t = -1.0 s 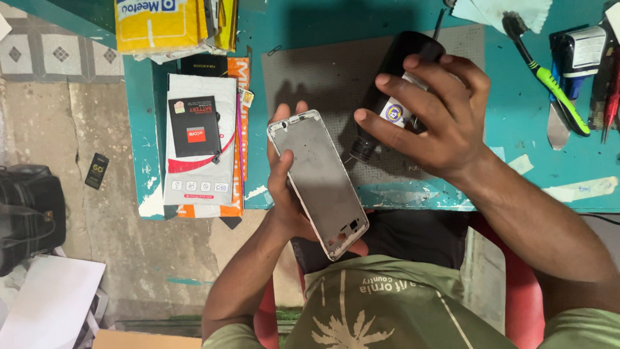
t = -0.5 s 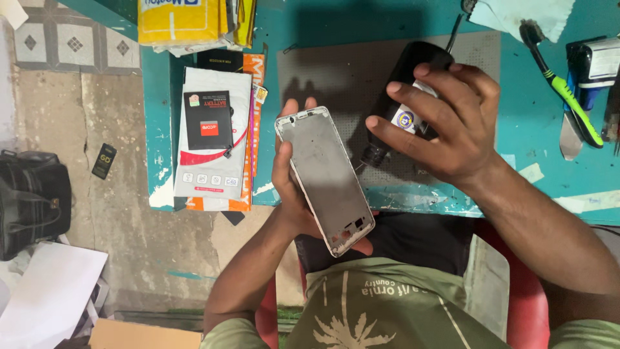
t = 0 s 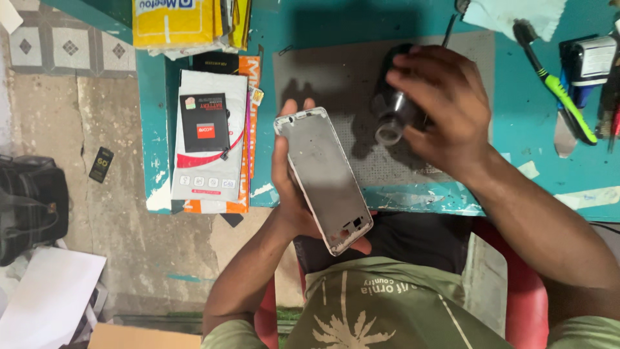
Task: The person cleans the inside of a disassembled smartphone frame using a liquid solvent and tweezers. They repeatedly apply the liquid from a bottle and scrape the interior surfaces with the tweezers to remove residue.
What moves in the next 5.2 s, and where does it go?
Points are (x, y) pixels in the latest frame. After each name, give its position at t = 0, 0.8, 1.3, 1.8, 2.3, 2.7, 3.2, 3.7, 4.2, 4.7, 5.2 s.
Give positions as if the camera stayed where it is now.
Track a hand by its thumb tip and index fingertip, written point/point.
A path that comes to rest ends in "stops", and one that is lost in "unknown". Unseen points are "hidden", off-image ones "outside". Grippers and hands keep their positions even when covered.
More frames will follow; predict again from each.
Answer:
silver smartphone frame: (324, 180) (354, 165) (351, 169) (351, 170) (356, 168) (353, 168) (354, 168) (356, 168) (350, 167) (352, 168) (354, 164)
dark solvent bottle with label: (399, 95) outside outside outside hidden hidden hidden hidden hidden hidden hidden
metal tweezers: (448, 35) (448, 35) (448, 35) (448, 35) (432, 92) (473, 97) (474, 96) (400, 70) (378, 70) (374, 74) (369, 78)
left hand: (367, 248)/(276, 138) (383, 226)/(345, 127) (379, 229)/(343, 125) (379, 232)/(343, 129) (380, 230)/(350, 129) (377, 230)/(349, 128) (375, 231)/(353, 130) (374, 229)/(352, 129) (366, 236)/(341, 121) (370, 232)/(347, 129) (374, 227)/(354, 128)
right hand: (391, 105)/(394, 73) (448, 11)/outside (504, 112)/(553, 44) (493, 81)/(547, 30) (414, 87)/(440, 99) (439, 124)/(450, 121) (436, 124)/(452, 106) (377, 104)/(392, 70) (355, 107)/(379, 74) (352, 109)/(373, 80) (352, 119)/(367, 85)

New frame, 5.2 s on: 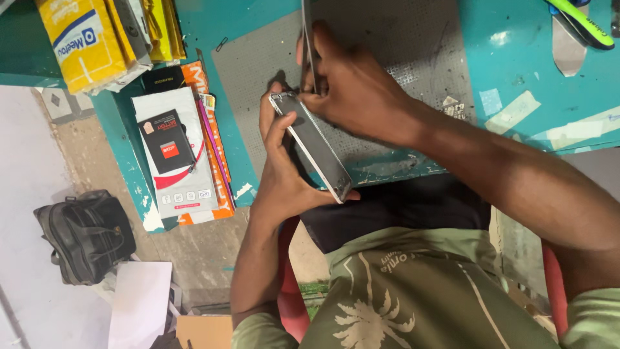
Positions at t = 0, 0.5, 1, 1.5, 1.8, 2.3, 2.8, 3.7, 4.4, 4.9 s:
silver smartphone frame: (311, 146) (311, 146) (310, 143) (310, 145) (311, 143) (311, 143) (297, 139) (274, 105) (275, 107) (276, 112)
metal tweezers: (308, 47) (321, 56) (328, 75) (350, 95) (365, 115) (343, 84) (363, 114) (332, 73) (329, 71) (334, 71)
left hand: (357, 204)/(290, 112) (359, 200)/(290, 111) (359, 197)/(289, 110) (359, 197)/(289, 114) (359, 196)/(290, 113) (359, 195)/(290, 111) (354, 189)/(273, 107) (334, 154)/(242, 76) (340, 152)/(257, 96) (340, 154)/(260, 105)
right hand: (305, 97)/(308, 56) (314, 107)/(317, 69) (322, 124)/(326, 88) (336, 143)/(339, 111) (345, 158)/(350, 125) (329, 128)/(336, 95) (341, 158)/(349, 127) (325, 125)/(327, 93) (327, 125)/(329, 93) (327, 133)/(331, 100)

